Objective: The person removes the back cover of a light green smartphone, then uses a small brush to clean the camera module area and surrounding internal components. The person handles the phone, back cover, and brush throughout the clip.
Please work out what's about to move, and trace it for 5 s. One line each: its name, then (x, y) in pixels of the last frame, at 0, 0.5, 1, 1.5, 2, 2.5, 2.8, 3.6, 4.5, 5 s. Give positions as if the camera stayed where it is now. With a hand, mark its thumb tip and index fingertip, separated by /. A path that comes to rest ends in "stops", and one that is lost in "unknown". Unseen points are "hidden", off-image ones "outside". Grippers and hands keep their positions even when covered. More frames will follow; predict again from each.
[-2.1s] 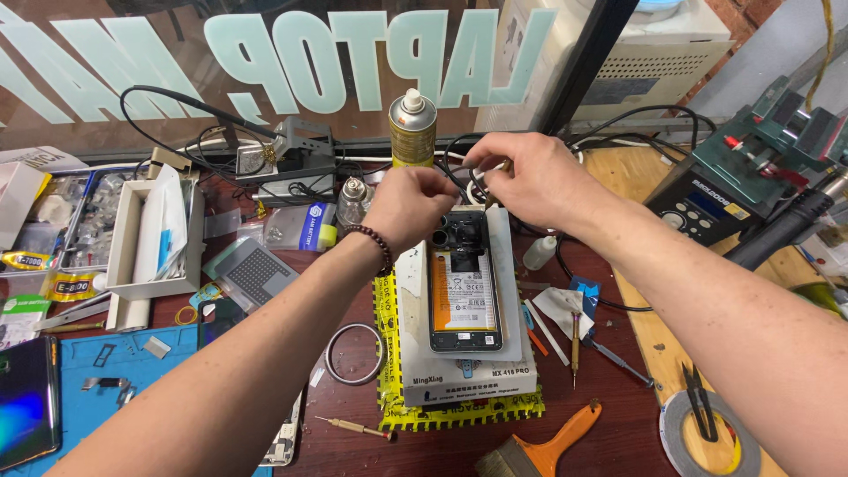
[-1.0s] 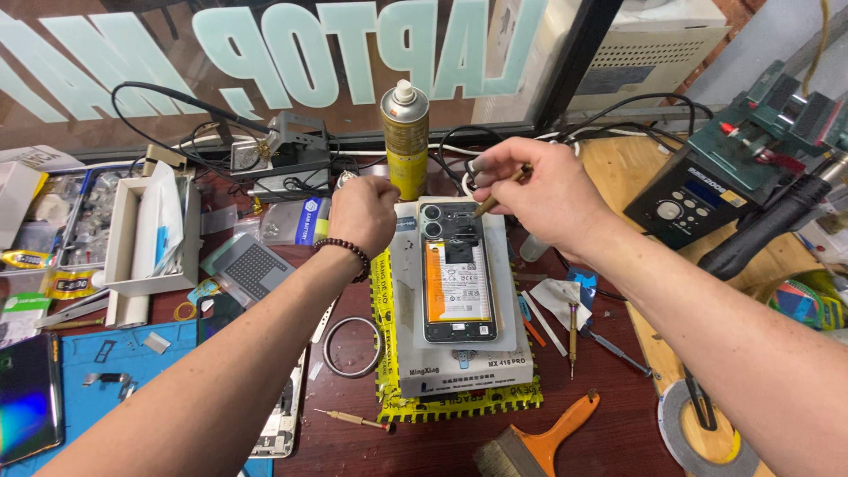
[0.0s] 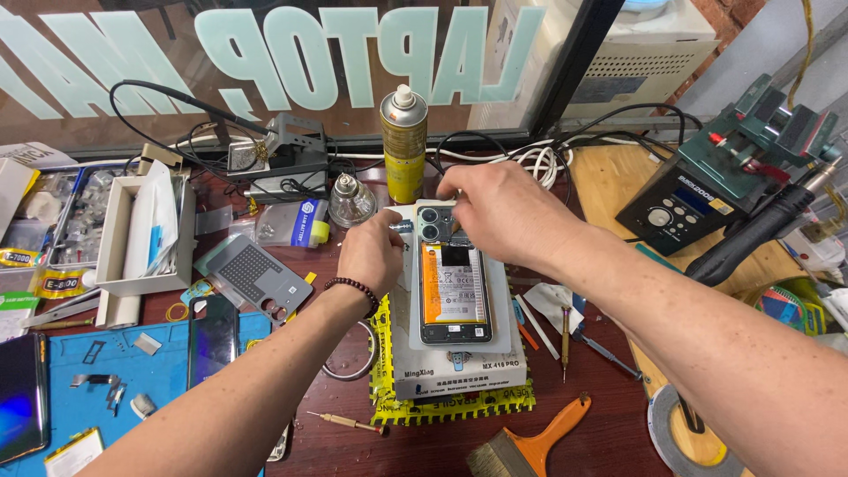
light green smartphone with exposed battery: (452, 273) (452, 273) (446, 269) (460, 282) (463, 289) (456, 277) stops
gold precision screwdriver: (458, 207) (453, 207) (442, 210) (469, 204) (481, 209) (522, 210) (522, 222) (507, 216) (470, 207) (474, 200)
left hand: (393, 245)/(399, 219) (386, 235)/(386, 214) (430, 240)/(427, 228) (448, 241)/(456, 231) (456, 247)/(457, 240) (382, 227)/(379, 233) (399, 249)/(396, 250) (395, 236)/(403, 230) (461, 232)/(466, 230) (463, 236)/(462, 226)
right hand: (458, 205)/(445, 196) (443, 197)/(412, 189) (436, 186)/(409, 183) (458, 200)/(433, 188) (477, 210)/(454, 193) (520, 202)/(500, 183) (522, 216)/(502, 196) (507, 206)/(487, 192) (475, 210)/(460, 198) (479, 201)/(452, 187)

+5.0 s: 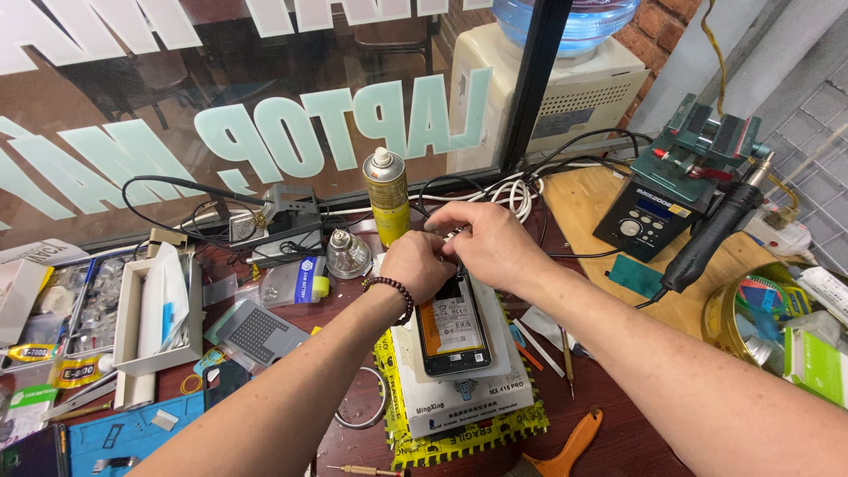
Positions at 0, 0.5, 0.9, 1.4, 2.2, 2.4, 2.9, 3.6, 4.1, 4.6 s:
gold precision screwdriver: (453, 235) (457, 233) (461, 231) (478, 232) (486, 240) (483, 236) (499, 240) (484, 242) (450, 234) (418, 231)
left hand: (451, 269)/(450, 260) (457, 271)/(451, 262) (449, 269)/(454, 262) (454, 272)/(457, 263) (450, 272)/(455, 263) (457, 268)/(455, 261) (386, 288)/(393, 283) (409, 267)/(408, 260) (426, 267)/(424, 253) (425, 266)/(425, 254)
right hand: (458, 235)/(432, 226) (451, 231)/(436, 222) (461, 237)/(438, 226) (477, 227)/(451, 215) (479, 231)/(460, 219) (478, 225)/(461, 209) (492, 236)/(478, 215) (479, 234)/(468, 215) (445, 222)/(437, 207) (412, 211)/(410, 207)

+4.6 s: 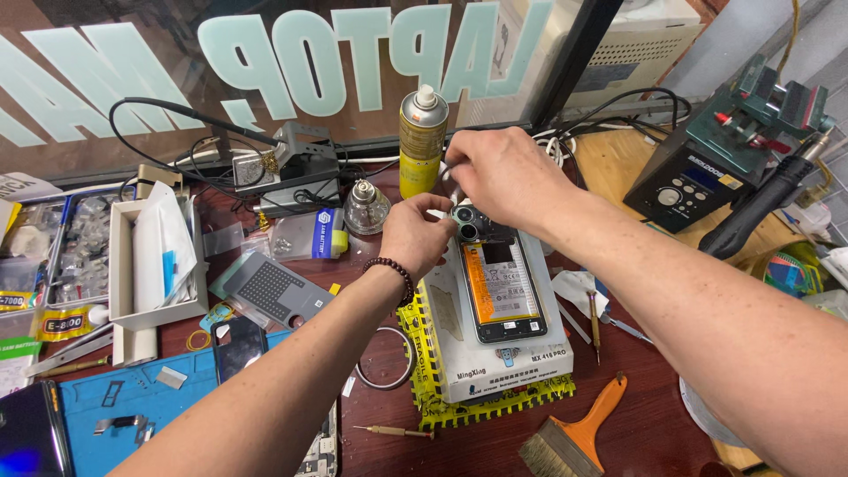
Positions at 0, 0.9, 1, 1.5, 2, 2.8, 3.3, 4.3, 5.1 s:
gold precision screwdriver: (460, 186) (453, 174) (458, 172) (505, 156) (482, 214) (483, 183) (475, 173) (478, 174) (455, 176)
left hand: (454, 224)/(452, 211) (453, 224)/(449, 211) (453, 223)/(450, 210) (446, 224)/(443, 206) (438, 207)/(437, 204) (343, 183)/(354, 197) (421, 211)/(421, 204) (446, 217)/(443, 206) (448, 215)/(445, 209)
right hand: (456, 163)/(452, 157) (454, 173)/(421, 161) (453, 163)/(435, 158) (496, 145)/(488, 131) (489, 194)/(480, 183) (493, 164)/(486, 151) (469, 155)/(460, 140) (472, 158)/(464, 143) (450, 166)/(434, 157)

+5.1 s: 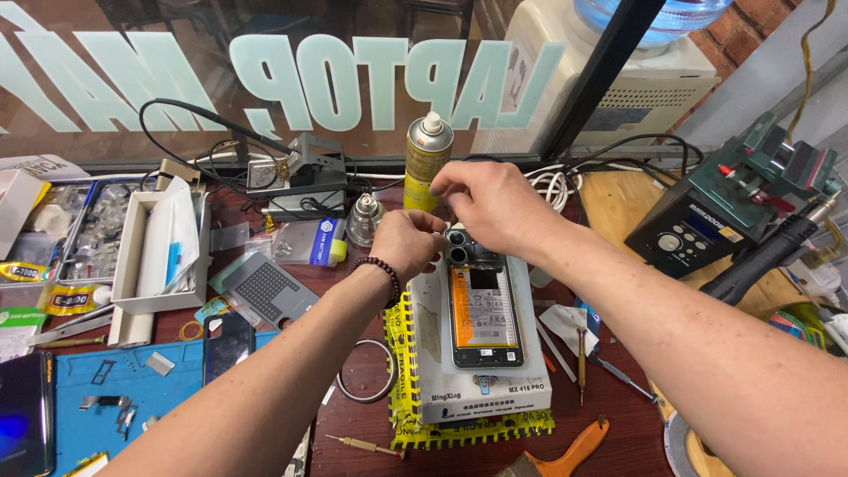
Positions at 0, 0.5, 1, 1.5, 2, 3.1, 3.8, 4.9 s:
gold precision screwdriver: (454, 207) (461, 202) (487, 197) (520, 205) (530, 211) (546, 225) (567, 240) (559, 322)
left hand: (448, 242)/(446, 235) (448, 242)/(444, 235) (446, 222)/(455, 215) (443, 240)/(463, 220) (443, 239)/(461, 211) (421, 254)/(424, 233) (432, 249)/(428, 231) (456, 273)/(448, 276)
right hand: (450, 197)/(437, 186) (460, 197)/(434, 185) (483, 189)/(466, 170) (518, 197)/(506, 179) (529, 203)/(516, 182) (545, 220)/(535, 196) (568, 230)/(559, 207) (508, 279)/(506, 271)

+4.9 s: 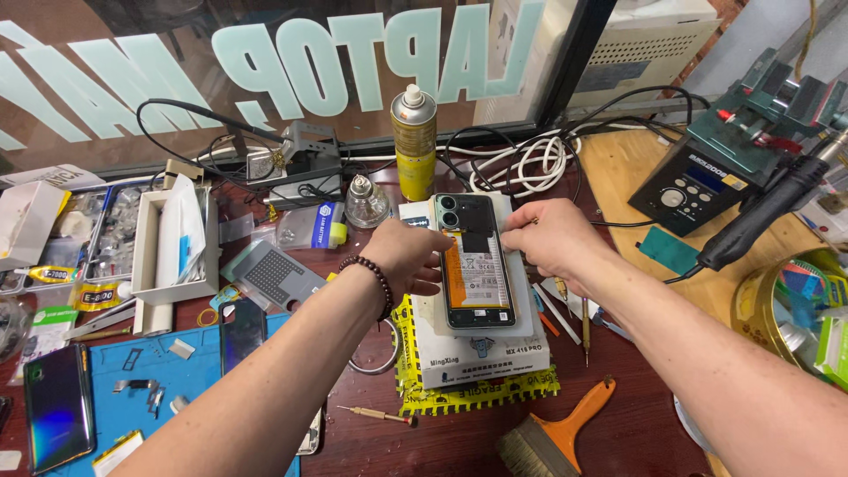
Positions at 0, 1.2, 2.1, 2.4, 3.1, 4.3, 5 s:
light green smartphone with exposed battery: (474, 260) (466, 182) (475, 260) stops
gold precision screwdriver: (559, 282) (559, 262) (556, 261) (535, 233) (479, 161) (505, 176) (490, 171)
left hand: (451, 241)/(446, 246) (348, 163)/(404, 175) (446, 260)/(436, 247) (441, 260)/(437, 246) (436, 218)/(428, 212) (416, 283)/(431, 259) (433, 253)/(436, 233)
right hand: (505, 243)/(503, 236) (533, 201)/(530, 198) (489, 219)/(498, 221) (495, 224)/(497, 222) (474, 153)/(474, 142) (506, 164)/(505, 143) (489, 159)/(486, 141)

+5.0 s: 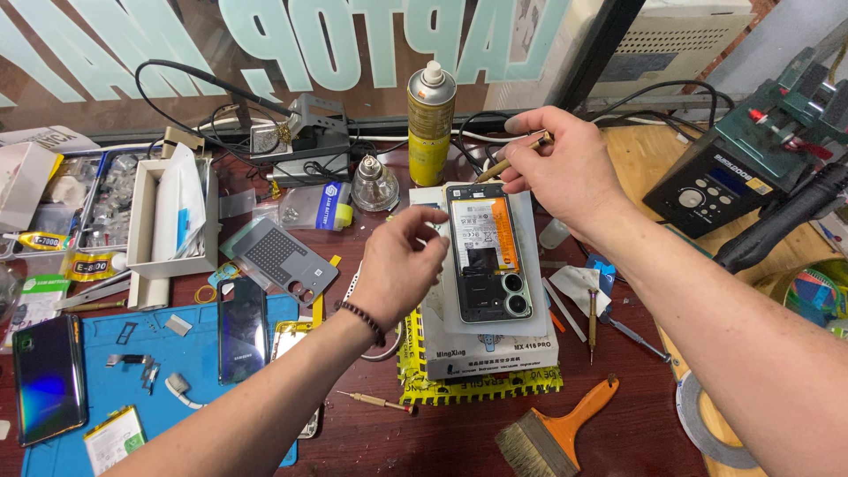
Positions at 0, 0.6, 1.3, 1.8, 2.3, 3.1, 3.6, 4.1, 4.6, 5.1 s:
gold precision screwdriver: (509, 160) (508, 148) (518, 151) (485, 161) (464, 158) (449, 151) (454, 153) (458, 154) (461, 160) (468, 155)
left hand: (443, 243)/(446, 222) (454, 183)/(446, 190) (464, 181)/(447, 188) (450, 206)/(447, 193) (452, 207)/(448, 193) (451, 207)/(445, 192) (448, 206)/(442, 193) (453, 205)/(446, 191) (454, 207)/(448, 193) (441, 187)/(450, 177)
right hand: (510, 148)/(507, 128) (505, 136)/(504, 117) (520, 138)/(519, 118) (480, 150)/(477, 131) (459, 152)/(459, 139) (441, 140)/(417, 133) (435, 144)/(412, 134) (454, 138)/(429, 130) (458, 145)/(443, 134) (474, 141)/(444, 129)

